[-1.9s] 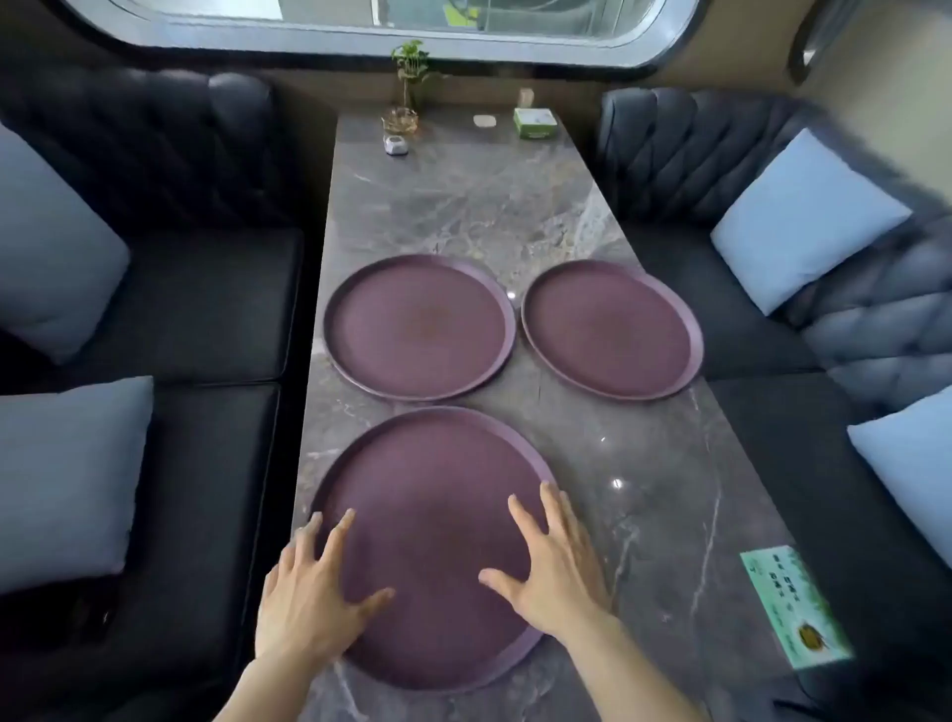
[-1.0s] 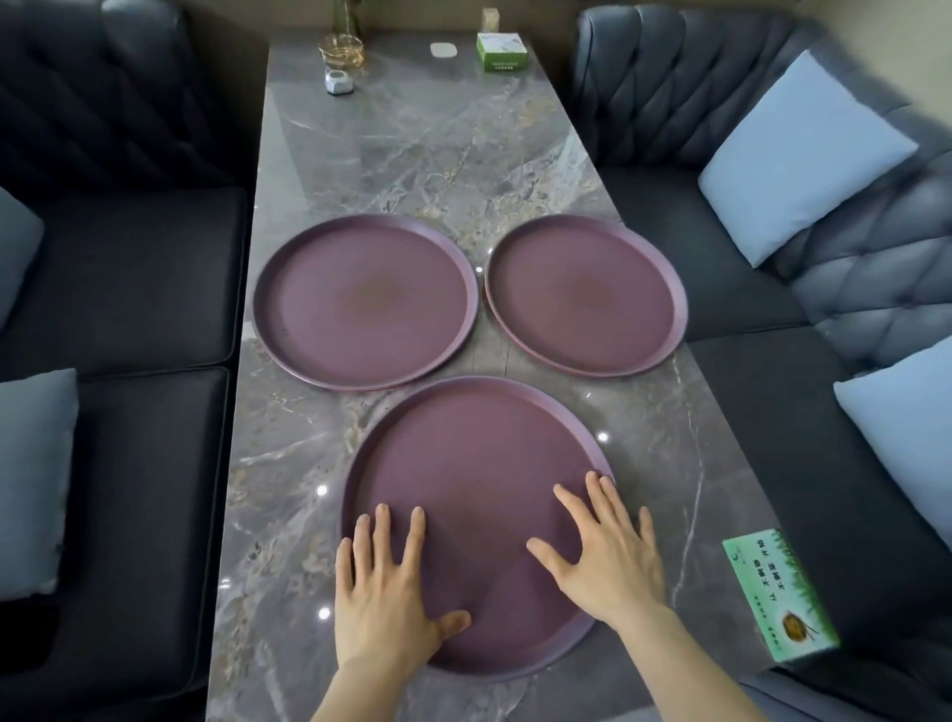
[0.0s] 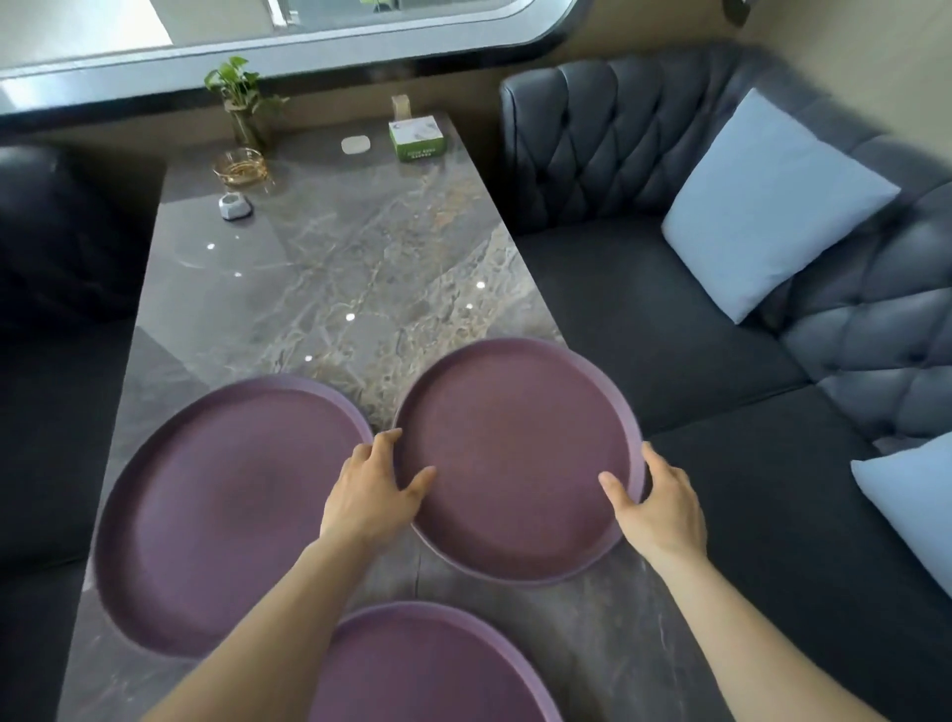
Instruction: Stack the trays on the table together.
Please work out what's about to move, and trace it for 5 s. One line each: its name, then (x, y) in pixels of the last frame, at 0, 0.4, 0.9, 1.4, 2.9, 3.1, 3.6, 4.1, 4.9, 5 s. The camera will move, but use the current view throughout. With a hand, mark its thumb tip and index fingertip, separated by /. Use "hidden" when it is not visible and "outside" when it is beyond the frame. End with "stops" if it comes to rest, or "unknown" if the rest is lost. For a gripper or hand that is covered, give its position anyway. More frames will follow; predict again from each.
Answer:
round purple tray: (518, 459) (516, 468) (508, 497) (435, 648) (463, 714) (455, 703) stops
round purple tray: (231, 509) (231, 509) (231, 509) (231, 509) (231, 509) (231, 509) (231, 509) (263, 506) outside outside
left hand: (433, 467)/(397, 429) (463, 438)/(413, 398) (421, 472)/(364, 414) outside/(212, 690) outside outside (173, 605)/(100, 606) (151, 634)/(111, 599) outside outside
right hand: (605, 472)/(647, 443) (617, 457)/(653, 440) (626, 497)/(654, 473) (549, 679)/(568, 650) outside/(550, 714) (440, 716)/(483, 637) (348, 522)/(388, 463) (380, 473)/(383, 428) (483, 681)/(512, 644) outside/(528, 682)

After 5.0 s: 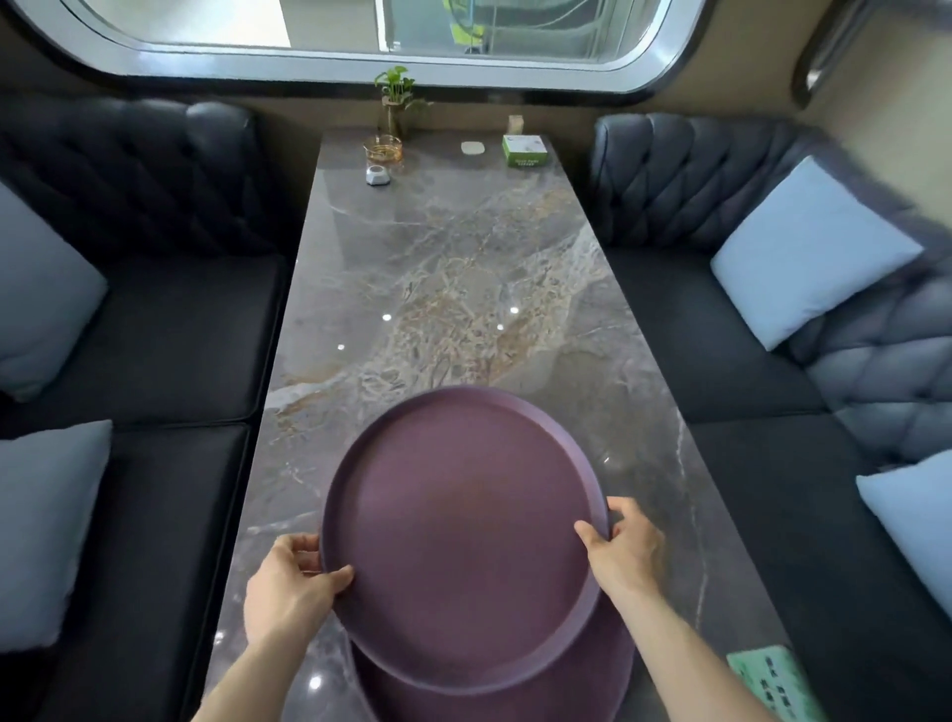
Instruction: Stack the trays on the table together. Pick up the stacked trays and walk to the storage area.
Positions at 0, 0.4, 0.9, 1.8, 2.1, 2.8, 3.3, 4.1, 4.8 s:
round purple tray: (466, 539) (482, 592) (488, 599) (491, 613) (491, 617) (491, 616) (507, 462) (423, 218) outside
left hand: (354, 574)/(324, 552) (374, 619)/(336, 605) (383, 631)/(346, 615) (356, 604)/(339, 626) (359, 605)/(338, 628) (398, 604)/(358, 585) (412, 449)/(355, 433) (163, 154)/(100, 63) outside/(918, 192)
right hand: (579, 523)/(602, 506) (602, 576)/(627, 550) (628, 590)/(634, 566) (633, 607)/(635, 580) (629, 607)/(632, 582) (598, 615)/(634, 588) (620, 448)/(650, 417) (736, 143)/(735, 128) unknown

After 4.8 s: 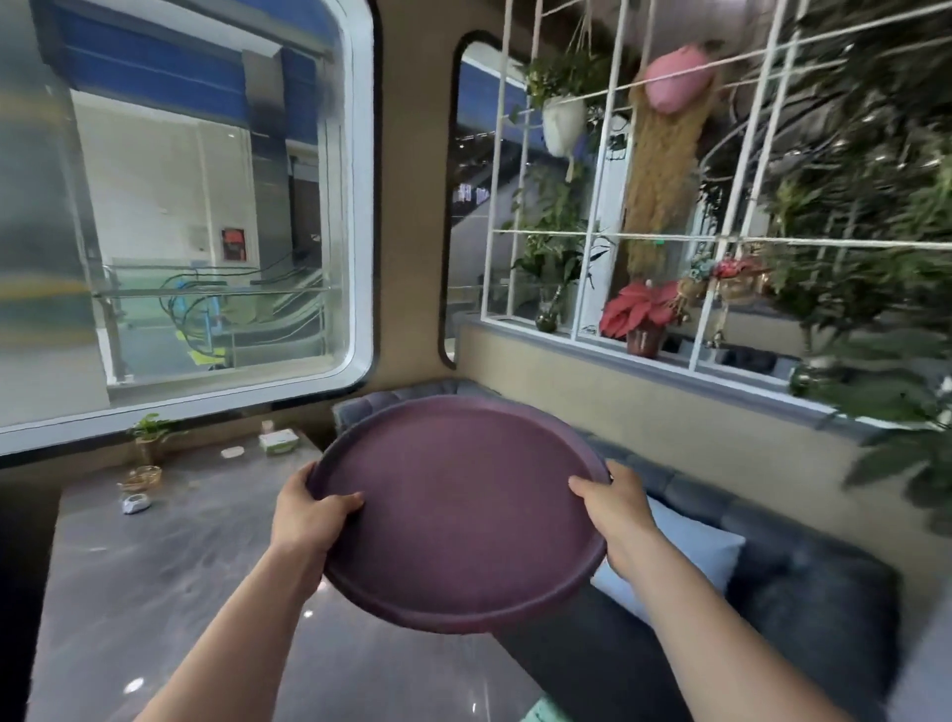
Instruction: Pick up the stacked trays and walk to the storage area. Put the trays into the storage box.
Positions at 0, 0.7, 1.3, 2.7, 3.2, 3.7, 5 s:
round purple tray: (461, 511) outside hidden hidden hidden hidden hidden
left hand: (364, 502)/(346, 468) outside unknown
right hand: (577, 481)/(581, 469) outside unknown

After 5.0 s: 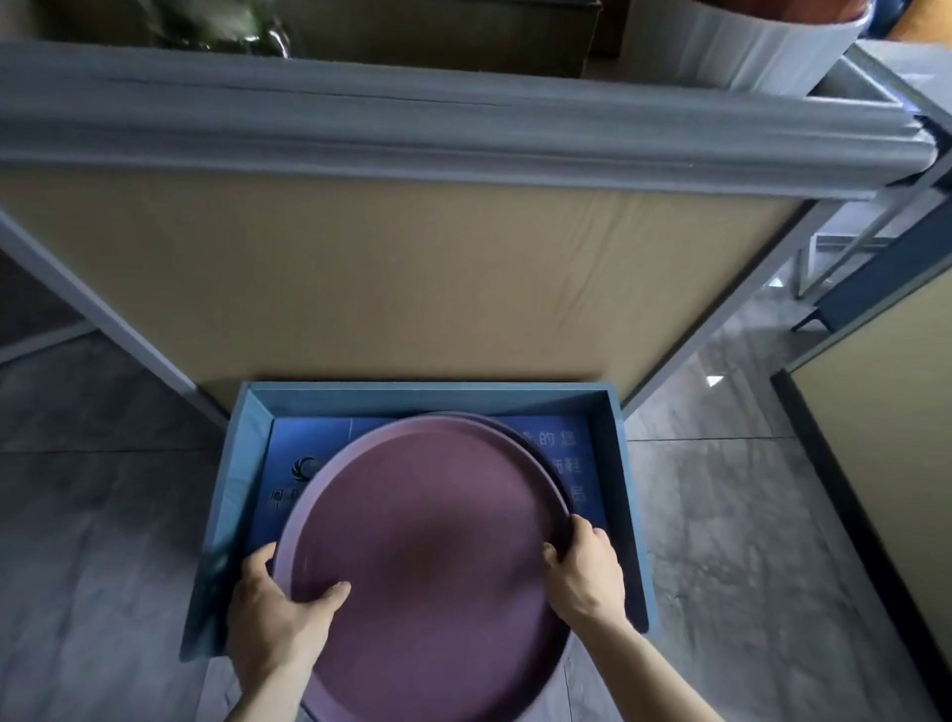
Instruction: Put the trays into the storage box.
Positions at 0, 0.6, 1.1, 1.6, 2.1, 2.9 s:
round purple tray: (427, 575) (446, 565) stops
left hand: (356, 592)/(278, 557) (375, 575)/(295, 539) (377, 577)/(297, 544) (375, 574)/(300, 518) (447, 639)/(418, 497) (444, 650)/(433, 522)
right hand: (550, 541)/(566, 528) (566, 538)/(587, 511) (543, 546)/(596, 502) (542, 550)/(586, 509) (493, 636)/(505, 495) (492, 644)/(493, 501)

